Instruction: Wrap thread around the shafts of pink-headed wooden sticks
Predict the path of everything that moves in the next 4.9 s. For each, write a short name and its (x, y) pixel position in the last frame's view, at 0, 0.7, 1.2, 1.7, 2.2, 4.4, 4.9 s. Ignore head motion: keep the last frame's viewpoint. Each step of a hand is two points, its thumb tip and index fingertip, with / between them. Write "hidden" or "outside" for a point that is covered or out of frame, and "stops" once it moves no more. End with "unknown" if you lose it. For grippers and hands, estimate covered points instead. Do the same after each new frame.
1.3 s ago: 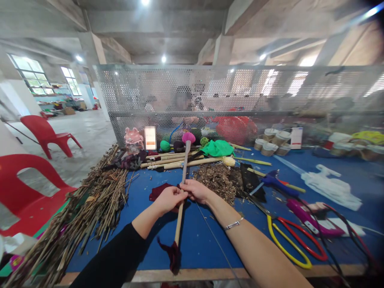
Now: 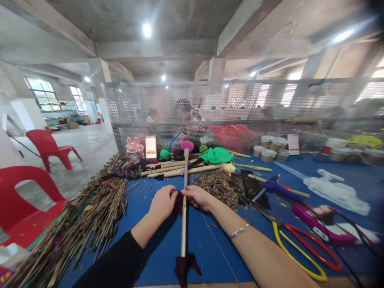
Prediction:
pink-headed wooden stick with maroon cloth end: (184, 206) (184, 206) (183, 202) (185, 205) (184, 203) (172, 194) (173, 194)
thin gray thread: (218, 242) (219, 247) (219, 245) (220, 245) (219, 246) hidden (207, 258)
left hand: (178, 194)/(178, 196) (192, 202)/(186, 207) (192, 203)/(185, 205) (192, 200)/(188, 205) (191, 197)/(189, 202) (177, 192)/(176, 193) (179, 192)/(178, 193)

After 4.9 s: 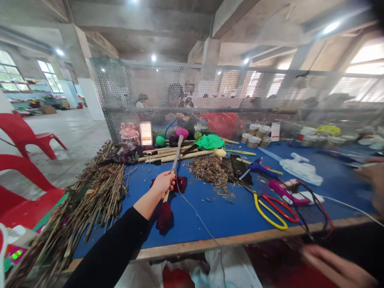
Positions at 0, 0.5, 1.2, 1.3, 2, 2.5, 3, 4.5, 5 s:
pink-headed wooden stick with maroon cloth end: (172, 175) (172, 174) (174, 175) (175, 175) (194, 177) (192, 168) (183, 175) (185, 182) (184, 184)
thin gray thread: (203, 222) (198, 217) (203, 218) (204, 220) (211, 217) (206, 191) (201, 198) (212, 215) (213, 218)
black yarn ball: (173, 141) (173, 141) (173, 141) (173, 141) (173, 141) (175, 137) (164, 138) (167, 140) (167, 140)
left hand: (177, 173)/(176, 174) (177, 174)/(179, 173) (177, 171)/(171, 168) (177, 170)/(171, 168) (182, 160)/(179, 160) (179, 144)/(177, 135) (171, 143)/(167, 132) (191, 181)/(189, 186) (191, 182)/(186, 187)

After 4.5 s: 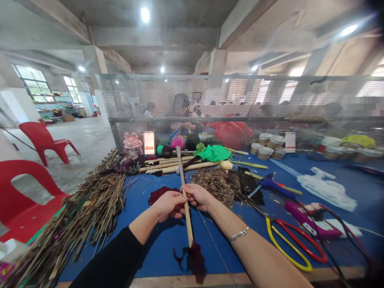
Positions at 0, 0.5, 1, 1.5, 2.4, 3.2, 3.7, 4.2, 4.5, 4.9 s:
left hand: (190, 199)/(189, 204) (191, 201)/(186, 205) (189, 202)/(181, 202) (189, 203)/(179, 204) (189, 202)/(181, 205) (187, 201)/(185, 205) (189, 202)/(186, 206) (185, 196)/(182, 203) (178, 193)/(175, 197) (178, 197)/(176, 199)

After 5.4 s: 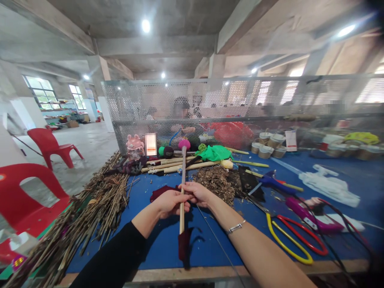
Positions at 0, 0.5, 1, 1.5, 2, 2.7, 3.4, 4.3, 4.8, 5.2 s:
left hand: (191, 197)/(190, 202) (190, 201)/(186, 202) (191, 199)/(192, 202) (190, 198)/(190, 201) (189, 195)/(188, 199) (189, 196)/(187, 200) (189, 199)/(180, 202) (190, 199)/(182, 203) (187, 197)/(183, 203) (181, 186)/(178, 197)

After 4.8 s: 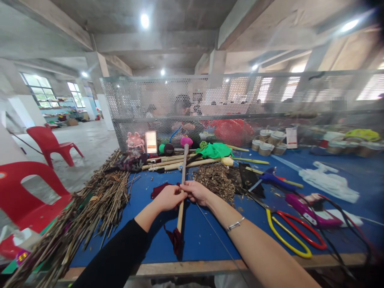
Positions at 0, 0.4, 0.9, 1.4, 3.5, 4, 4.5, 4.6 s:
left hand: (188, 194)/(184, 199) (181, 183)/(179, 193) (181, 185)/(177, 195) (191, 194)/(191, 200) unknown

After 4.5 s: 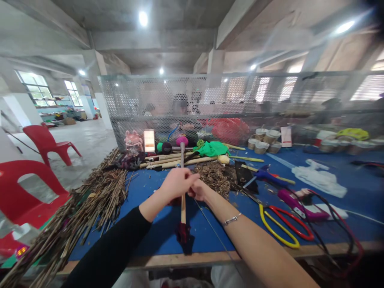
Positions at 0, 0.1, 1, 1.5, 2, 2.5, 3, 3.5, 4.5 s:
left hand: (202, 178)/(194, 187) (190, 180)/(180, 187) (187, 191)/(187, 195) (186, 190)/(182, 195) (185, 189)/(184, 194) (186, 190)/(186, 194) (186, 190)/(184, 195) (185, 192)/(184, 196) (184, 189)/(182, 193)

